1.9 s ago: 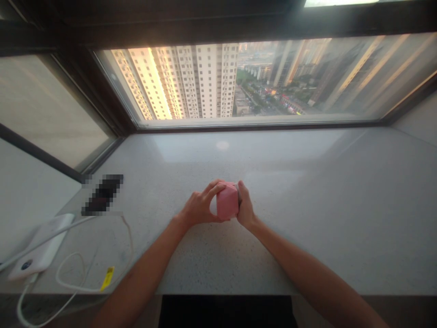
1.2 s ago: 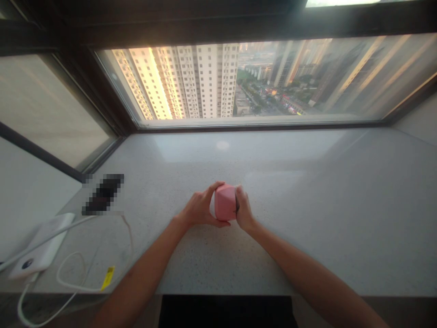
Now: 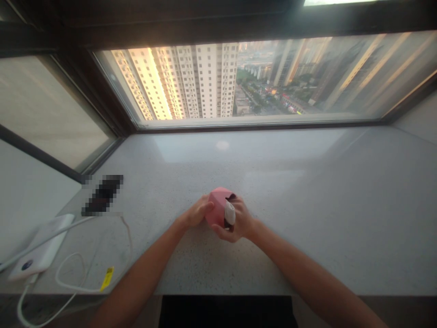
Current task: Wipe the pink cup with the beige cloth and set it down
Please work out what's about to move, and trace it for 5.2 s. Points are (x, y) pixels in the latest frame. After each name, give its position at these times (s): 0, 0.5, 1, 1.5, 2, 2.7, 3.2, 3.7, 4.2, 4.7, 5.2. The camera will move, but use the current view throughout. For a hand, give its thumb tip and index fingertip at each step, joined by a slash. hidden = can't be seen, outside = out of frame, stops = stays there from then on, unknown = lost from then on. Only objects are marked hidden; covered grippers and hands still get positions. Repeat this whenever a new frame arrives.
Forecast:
pink faceted cup: (218, 207) (217, 206) (218, 204) (222, 201) (229, 199) (235, 201) (234, 205) (235, 202) (233, 200) (232, 197) (230, 197)
beige cloth: (230, 212) (226, 216) (227, 214) (237, 205) (244, 186) (239, 179) (234, 182) (236, 183) (237, 184) (240, 181) (242, 188)
left hand: (214, 204)/(230, 198) (210, 197)/(226, 198) (209, 195)/(227, 189) (226, 228)/(217, 177) (224, 211)/(222, 182) (231, 216)/(222, 184) (231, 215)/(250, 230) (234, 220)/(251, 225) (234, 219)/(246, 222) (231, 216)/(243, 216) (233, 218)/(233, 202)
right hand: (212, 226)/(223, 225) (210, 221)/(221, 225) (211, 218)/(221, 222) (219, 208)/(229, 217) (233, 186)/(234, 194) (232, 181)/(238, 188) (227, 185)/(229, 191) (227, 182)/(223, 193) (234, 173)/(230, 193) (242, 172)/(229, 190) (242, 176)/(229, 193)

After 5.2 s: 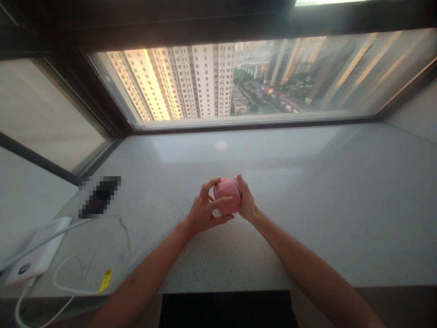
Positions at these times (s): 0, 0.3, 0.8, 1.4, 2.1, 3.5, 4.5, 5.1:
pink faceted cup: (227, 195) (224, 197) (214, 201) (213, 202) (225, 196) (217, 197) (225, 198) (214, 198)
beige cloth: (239, 186) (236, 191) (225, 203) (224, 204) (237, 181) (228, 202) hidden (224, 210)
left hand: (231, 216)/(231, 200) (228, 214)/(224, 188) (210, 187)/(223, 187) (209, 188)/(223, 188) (223, 217)/(213, 174) (208, 193)/(222, 181) (227, 220)/(229, 194) (208, 187)/(228, 185)
right hand: (239, 174)/(226, 191) (232, 179)/(221, 193) (207, 210)/(223, 218) (209, 211)/(223, 219) (227, 179)/(228, 190) (212, 206)/(227, 216) (231, 175)/(222, 189) (213, 213)/(222, 217)

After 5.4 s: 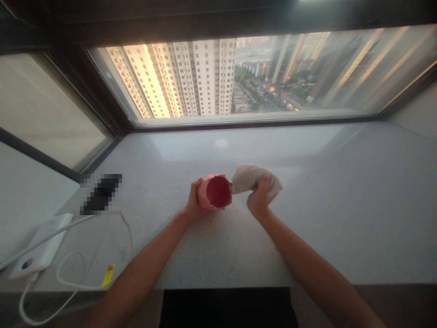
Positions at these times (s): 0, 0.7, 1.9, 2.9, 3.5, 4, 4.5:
pink faceted cup: (215, 192) (215, 198) (215, 203) (225, 198) (218, 197) (216, 193) (221, 188)
beige cloth: (256, 180) (218, 184) (215, 187) (228, 180) (220, 183) (218, 180) (232, 173)
left hand: (201, 177)/(224, 178) (212, 183)/(218, 180) (217, 187)/(223, 184) (220, 189)/(227, 189) (226, 202)/(222, 184) (223, 198)/(218, 184) (223, 197)/(218, 178)
right hand: (263, 173)/(252, 181) (222, 199)/(214, 179) (216, 204)/(209, 187) (230, 185)/(222, 178) (222, 194)/(214, 179) (221, 193)/(214, 177) (234, 182)/(229, 166)

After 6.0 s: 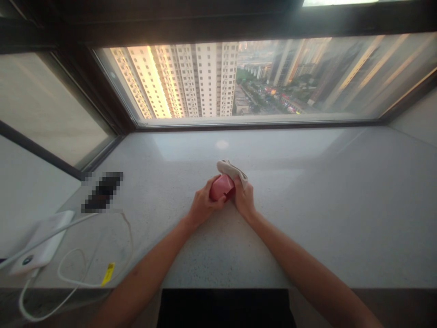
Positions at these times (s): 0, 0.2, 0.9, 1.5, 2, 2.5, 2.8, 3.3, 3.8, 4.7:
pink faceted cup: (222, 189) (217, 194) (225, 191) (214, 200) (218, 194) (223, 188) (224, 188) (226, 188) (222, 191) (220, 191)
beige cloth: (232, 170) (221, 182) (231, 176) (215, 183) (221, 180) (232, 171) (213, 185) (236, 170) (227, 174) (227, 175)
left hand: (223, 197)/(218, 177) (223, 197)/(219, 185) (229, 203)/(226, 183) (227, 203)/(220, 198) (226, 201)/(222, 190) (227, 201)/(221, 187) (224, 198)/(221, 192) (229, 202)/(224, 182) stops
right hand: (237, 178)/(228, 171) (223, 195)/(216, 179) (231, 184)/(226, 171) (221, 197)/(213, 181) (225, 193)/(218, 179) (235, 181)/(229, 168) (218, 203)/(209, 187) (242, 173)/(232, 171) (231, 182)/(223, 174) (230, 185)/(222, 173)

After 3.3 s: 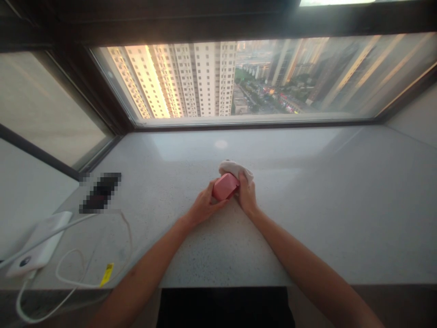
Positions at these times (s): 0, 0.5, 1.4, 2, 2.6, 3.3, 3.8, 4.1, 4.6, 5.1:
pink faceted cup: (225, 187) (221, 190) (219, 190) (223, 187) (214, 195) (223, 188) (222, 188) (224, 185) (217, 190) (226, 188)
beige cloth: (236, 169) (226, 173) (226, 174) (232, 169) (215, 182) (232, 168) (229, 170) (236, 169) (222, 179) (234, 172)
left hand: (228, 201)/(223, 181) (228, 202)/(222, 186) (228, 198)/(222, 184) (229, 198)/(222, 181) (228, 202)/(222, 192) (228, 197)/(221, 182) (229, 195)/(222, 180) (229, 196)/(220, 177) (225, 197)/(221, 188) (231, 202)/(224, 181)
right hand: (241, 172)/(232, 170) (230, 181)/(222, 173) (229, 184)/(221, 173) (239, 173)/(230, 169) (218, 195)/(214, 178) (236, 175)/(228, 171) (235, 177)/(227, 168) (242, 169)/(235, 176) (220, 191)/(214, 174) (236, 177)/(229, 169)

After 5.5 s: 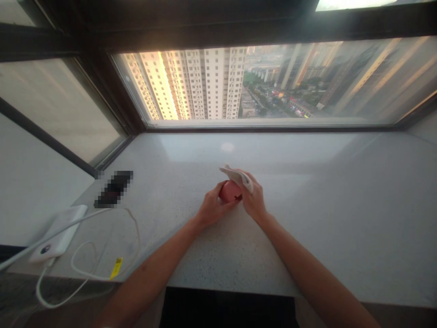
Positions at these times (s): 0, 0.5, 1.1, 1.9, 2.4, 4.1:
beige cloth: (238, 177) (237, 179) (243, 176) (232, 180) (238, 179) (228, 184)
right hand: (235, 186)/(228, 176) (240, 185)/(231, 176) (248, 177)/(238, 176) (235, 188)/(228, 176) (239, 185)/(233, 172) (231, 195)/(222, 181)

